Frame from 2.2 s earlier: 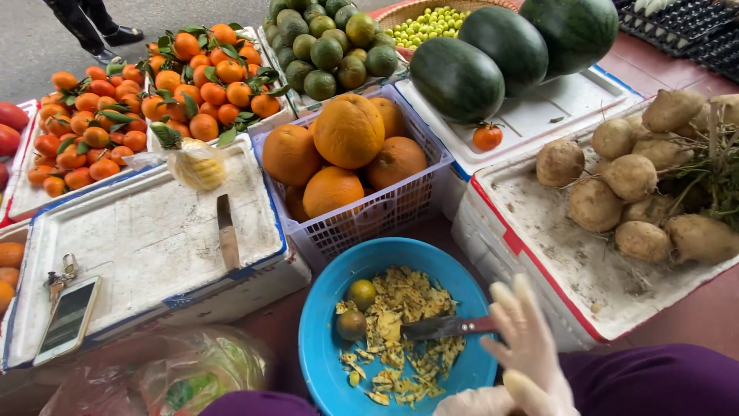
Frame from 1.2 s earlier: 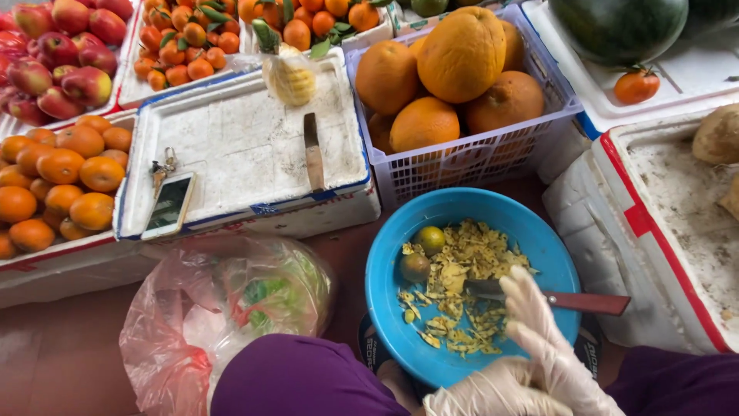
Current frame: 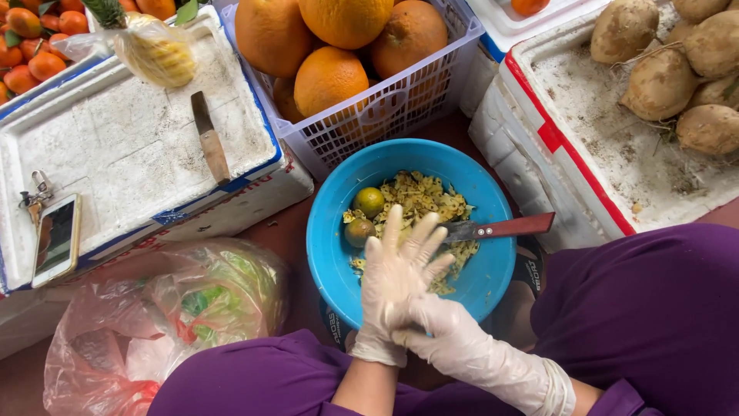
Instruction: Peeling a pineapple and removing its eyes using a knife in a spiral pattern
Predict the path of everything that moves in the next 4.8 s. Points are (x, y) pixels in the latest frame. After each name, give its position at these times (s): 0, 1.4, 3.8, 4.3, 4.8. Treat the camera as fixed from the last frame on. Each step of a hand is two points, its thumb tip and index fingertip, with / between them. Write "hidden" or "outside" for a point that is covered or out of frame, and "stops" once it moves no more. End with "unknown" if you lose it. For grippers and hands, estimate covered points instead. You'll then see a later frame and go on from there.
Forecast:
right hand: (397, 337)/(396, 330) outside outside outside outside

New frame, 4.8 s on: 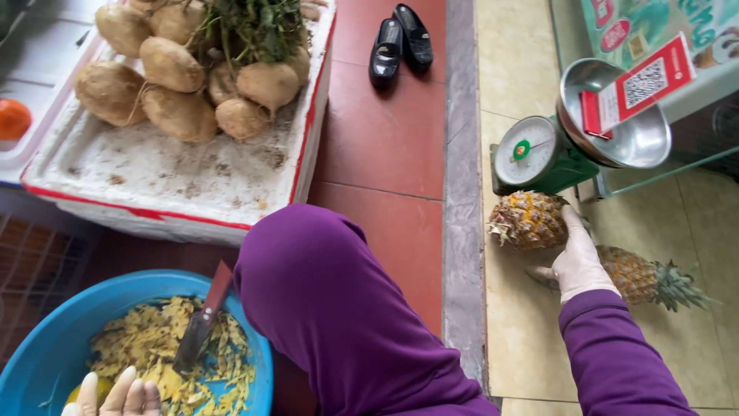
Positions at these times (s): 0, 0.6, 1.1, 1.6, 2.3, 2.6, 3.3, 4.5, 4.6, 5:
crownless pineapple: (531, 220) (524, 230) (461, 193) (144, 309) outside outside outside (151, 388) (154, 381) (151, 375)
knife with red handle: (204, 317) (204, 317) (204, 317) (204, 317) (204, 317) (204, 317) (220, 303) (196, 362) (204, 361) (212, 364)
left hand: (69, 412)/(96, 378) (63, 412)/(85, 386) outside outside outside outside outside outside (171, 410)/outside (153, 398)/outside
right hand: (563, 201)/(559, 213) (562, 213)/(539, 219) (462, 241)/(440, 233) (136, 405)/(54, 240) outside outside (233, 290)/(220, 289) (208, 367)/(244, 369) (210, 371)/(253, 360) (213, 381)/(245, 341)

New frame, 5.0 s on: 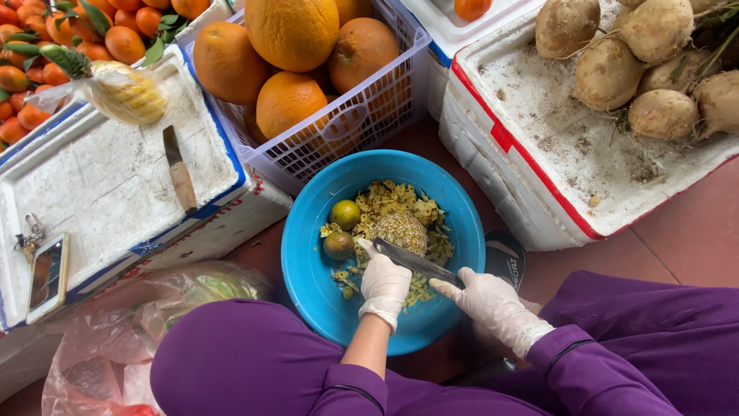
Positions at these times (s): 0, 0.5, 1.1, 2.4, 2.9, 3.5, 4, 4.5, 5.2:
crownless pineapple: (398, 238) (397, 233) (397, 230) (397, 234) (397, 235) (388, 244) (386, 247) (387, 250) (391, 234)
knife with red handle: (433, 270) (433, 259) (411, 234) (425, 251) (435, 250) (422, 234) (421, 235) (420, 235) (431, 268)
left hand: (402, 257)/(358, 241) (408, 250)/(363, 234) (399, 252)/(363, 232) (398, 269)/(362, 240) (398, 271)/(360, 240) (394, 277)/(358, 243) (389, 284)/(355, 249) (394, 287)/(350, 262) (396, 245)/(372, 252)
right hand: (434, 284)/(460, 278) (428, 268)/(464, 275) (402, 237)/(436, 248) (417, 251)/(449, 262) (426, 249)/(457, 261) (414, 244)/(444, 256) (411, 234)/(444, 276) (411, 226)/(425, 271) (429, 278)/(462, 280)

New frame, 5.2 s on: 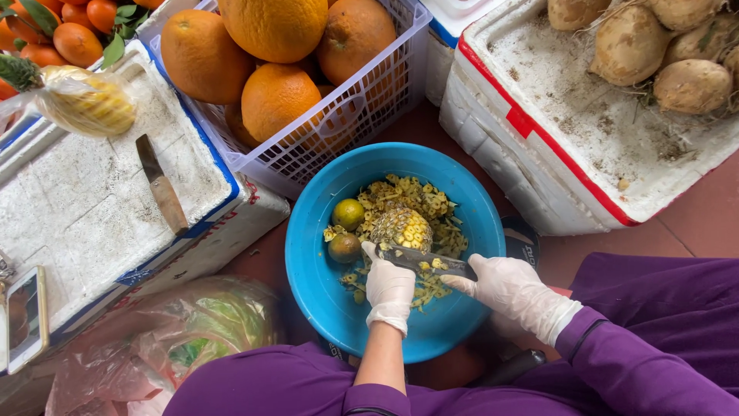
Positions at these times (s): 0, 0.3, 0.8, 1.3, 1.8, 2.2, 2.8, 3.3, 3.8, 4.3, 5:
knife with red handle: (445, 266) (439, 254) (443, 259) (436, 253) stops
left hand: (408, 247)/(381, 255) (403, 270)/(363, 243) (403, 267)/(365, 246) (399, 273)/(361, 243) (398, 276)/(358, 244) (404, 273)/(357, 242) stops
right hand: (446, 279)/(479, 276) (430, 263)/(467, 266) (438, 265)/(474, 270) (434, 263)/(468, 261) (438, 262)/(468, 258) (437, 262)/(473, 267) stops

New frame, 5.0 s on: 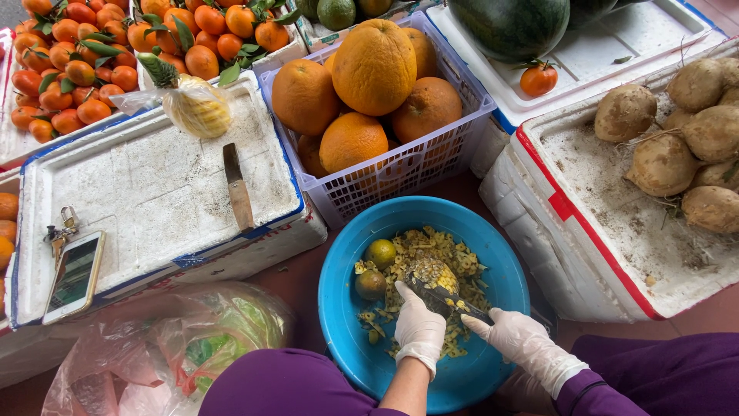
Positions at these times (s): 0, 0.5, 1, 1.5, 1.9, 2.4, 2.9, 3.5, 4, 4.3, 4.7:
right hand: (463, 316)/(494, 331) (463, 316)/(495, 333) (463, 315)/(495, 335) (463, 317)/(495, 335) (469, 318)/(503, 328) (500, 331)/(465, 316) (465, 316)/(497, 332) stops

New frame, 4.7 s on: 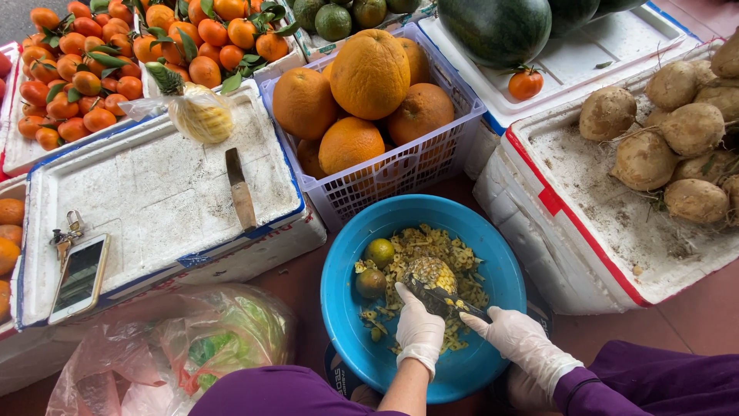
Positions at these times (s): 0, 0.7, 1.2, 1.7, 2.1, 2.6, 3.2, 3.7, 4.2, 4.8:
left hand: (433, 320)/(393, 283) (433, 319)/(393, 282) (433, 322)/(393, 282) (433, 321)/(393, 282) (433, 322)/(393, 282) (433, 319)/(392, 283) (439, 315)/(386, 293) stops

